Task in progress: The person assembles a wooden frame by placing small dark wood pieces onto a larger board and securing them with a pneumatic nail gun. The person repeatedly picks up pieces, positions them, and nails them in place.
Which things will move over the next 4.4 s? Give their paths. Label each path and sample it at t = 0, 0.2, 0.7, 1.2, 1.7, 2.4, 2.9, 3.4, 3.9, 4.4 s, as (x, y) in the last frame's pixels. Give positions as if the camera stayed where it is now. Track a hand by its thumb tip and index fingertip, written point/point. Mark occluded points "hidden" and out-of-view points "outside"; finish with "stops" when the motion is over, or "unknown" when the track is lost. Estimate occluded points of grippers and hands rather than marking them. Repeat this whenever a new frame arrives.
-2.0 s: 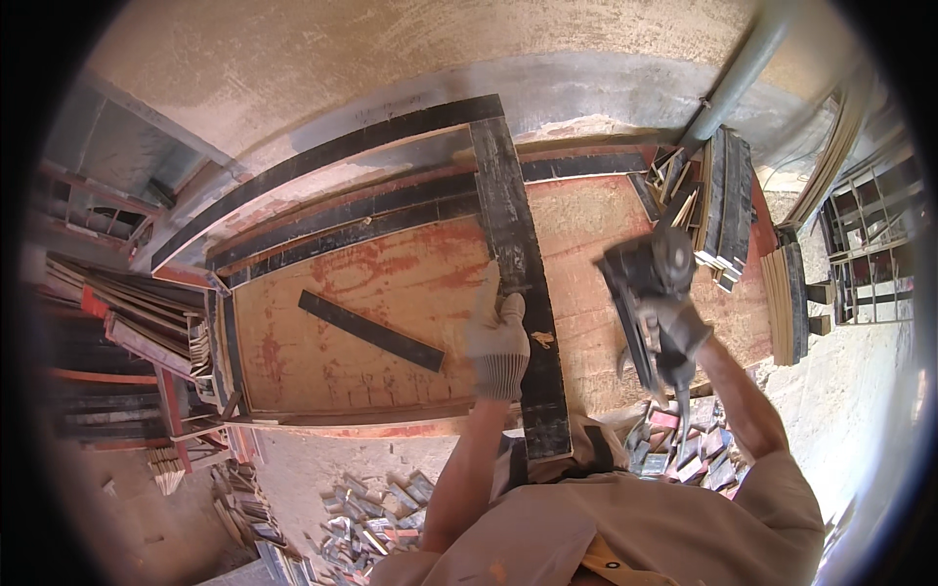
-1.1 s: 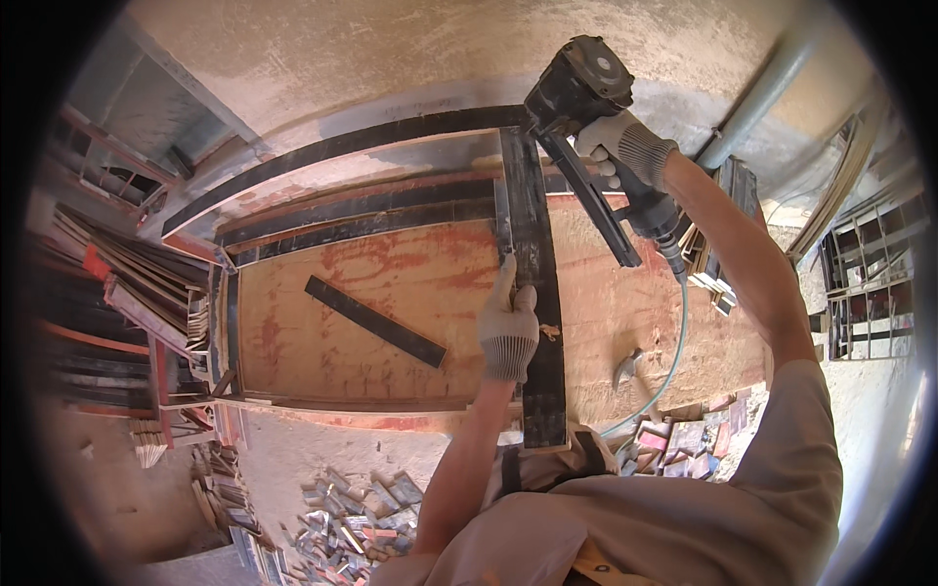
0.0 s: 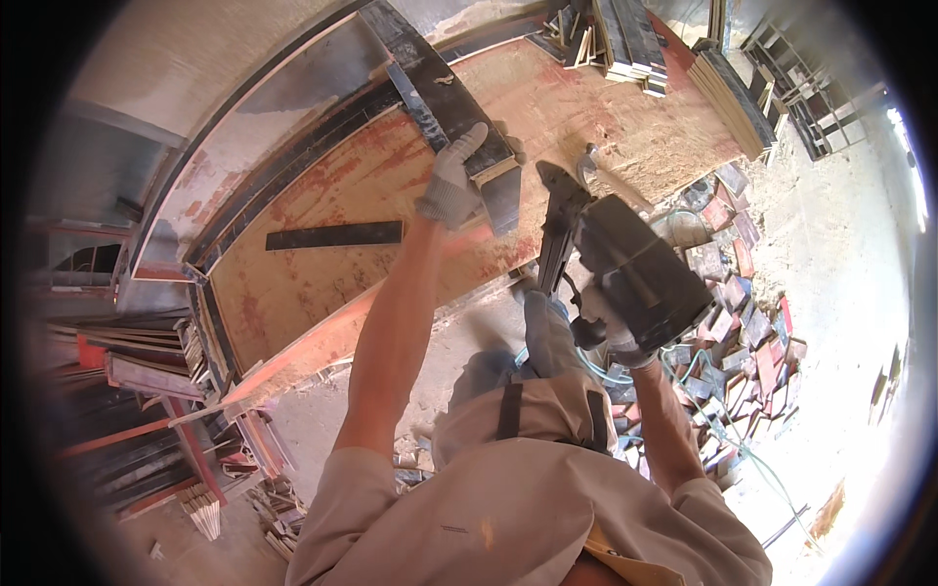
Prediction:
black pneumatic nail gun: (623, 271) (594, 283) (571, 277) (564, 278) (554, 281) (609, 260) outside outside outside outside
left hand: (480, 128)/(498, 130) (483, 125)/(504, 127) (485, 125)/(505, 125) (486, 127)/(503, 126) (484, 124)/(504, 125) (475, 123)/(492, 123) (409, 27)/(418, 31) (426, 24)/(431, 40) (435, 26)/(442, 44) (438, 30)/(442, 47)
right hand: (589, 312)/(592, 308) (567, 301)/(570, 315) (550, 297)/(552, 302) (542, 297)/(544, 303) (534, 299)/(535, 304) (584, 297)/(581, 305) (567, 31)/(583, 43) outside outside outside

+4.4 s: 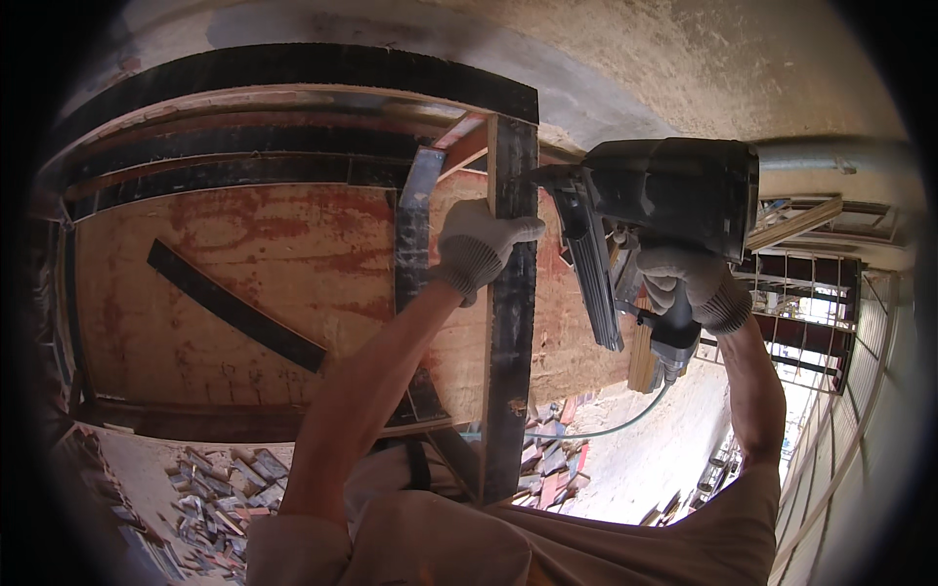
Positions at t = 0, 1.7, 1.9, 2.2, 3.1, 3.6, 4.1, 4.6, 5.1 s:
black pneumatic nail gun: (654, 223) (596, 303) (578, 333) (569, 343) stops
claw hammer with wooden handle: (522, 377) (522, 377) (522, 377) (522, 377) (728, 151) (597, 159) (645, 110) (599, 141) (662, 100)
left hand: (535, 226)/(513, 232) (501, 129)/(486, 153) (482, 123)/(477, 141) (507, 142)/(514, 151) (514, 173)/(544, 154) (515, 174)/(551, 149) (517, 179)/(560, 155) (510, 182)/(554, 156) (511, 180)/(548, 156)
right hand: (635, 259)/(651, 272) (595, 312)/(595, 307) (568, 339)/(579, 329) (515, 371)/(546, 359) (722, 177)/(658, 157) (586, 143)/(577, 158) (618, 133)/(602, 158) (580, 150)/(583, 188) (621, 101)/(603, 105)

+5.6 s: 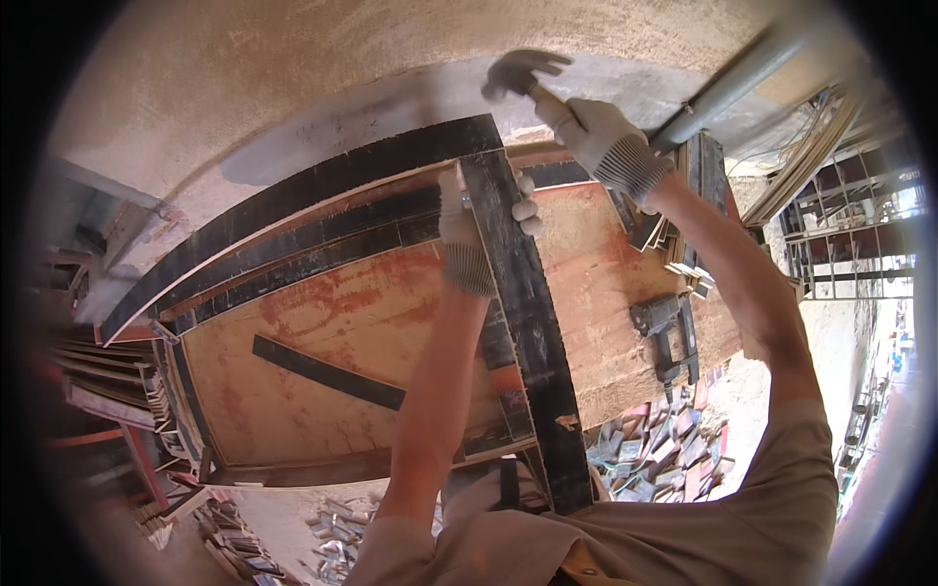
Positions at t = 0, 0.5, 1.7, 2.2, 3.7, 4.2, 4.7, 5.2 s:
black pneumatic nail gun: (664, 330) (664, 330) (595, 461) hidden (169, 510) (106, 423) (97, 382) (88, 346)
claw hammer with wooden handle: (542, 97) (587, 295) (574, 399) (574, 399) hidden hidden hidden hidden
short dark wood strip: (331, 375) (331, 375) (282, 436) (232, 444) (211, 431) stops
left hand: (448, 171)/(509, 160) (460, 279)/(484, 274) (283, 473)/(294, 459) (230, 488)/(240, 474) (119, 329)/(110, 302) (116, 335)/(107, 310) stops
right hand: (536, 106)/(562, 144) (586, 312)/(600, 310) (579, 488)/(589, 487) (427, 533)/(438, 529) (172, 514)/(173, 526) (103, 439)/(107, 452) (95, 405)/(95, 414) (82, 373)/(81, 378)

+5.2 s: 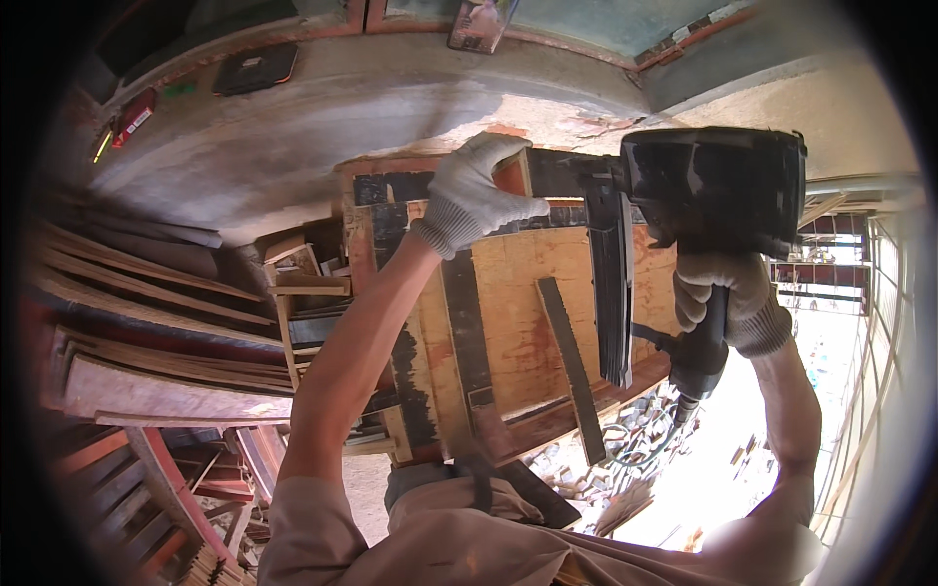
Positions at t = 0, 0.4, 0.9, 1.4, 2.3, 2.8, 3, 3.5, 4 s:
black pneumatic nail gun: (692, 220) (672, 187) (672, 179) (684, 177) (678, 175) (682, 173) (681, 175) (686, 181) (688, 182)
left hand: (542, 207)/(524, 149) (543, 211)/(524, 149) (544, 210)/(522, 150) (546, 207)/(522, 148) (551, 207)/(538, 154) (547, 214)/(539, 156) (537, 206)/(544, 153) (531, 205)/(545, 159) (530, 208)/(542, 150)
right hand: (688, 267)/(697, 277) (672, 229)/(684, 246) (673, 220)/(667, 232) (681, 213)/(694, 231) (674, 213)/(697, 228) (683, 229)/(682, 239) (678, 238)/(698, 247) (683, 237)/(704, 253) (670, 250)/(699, 254)

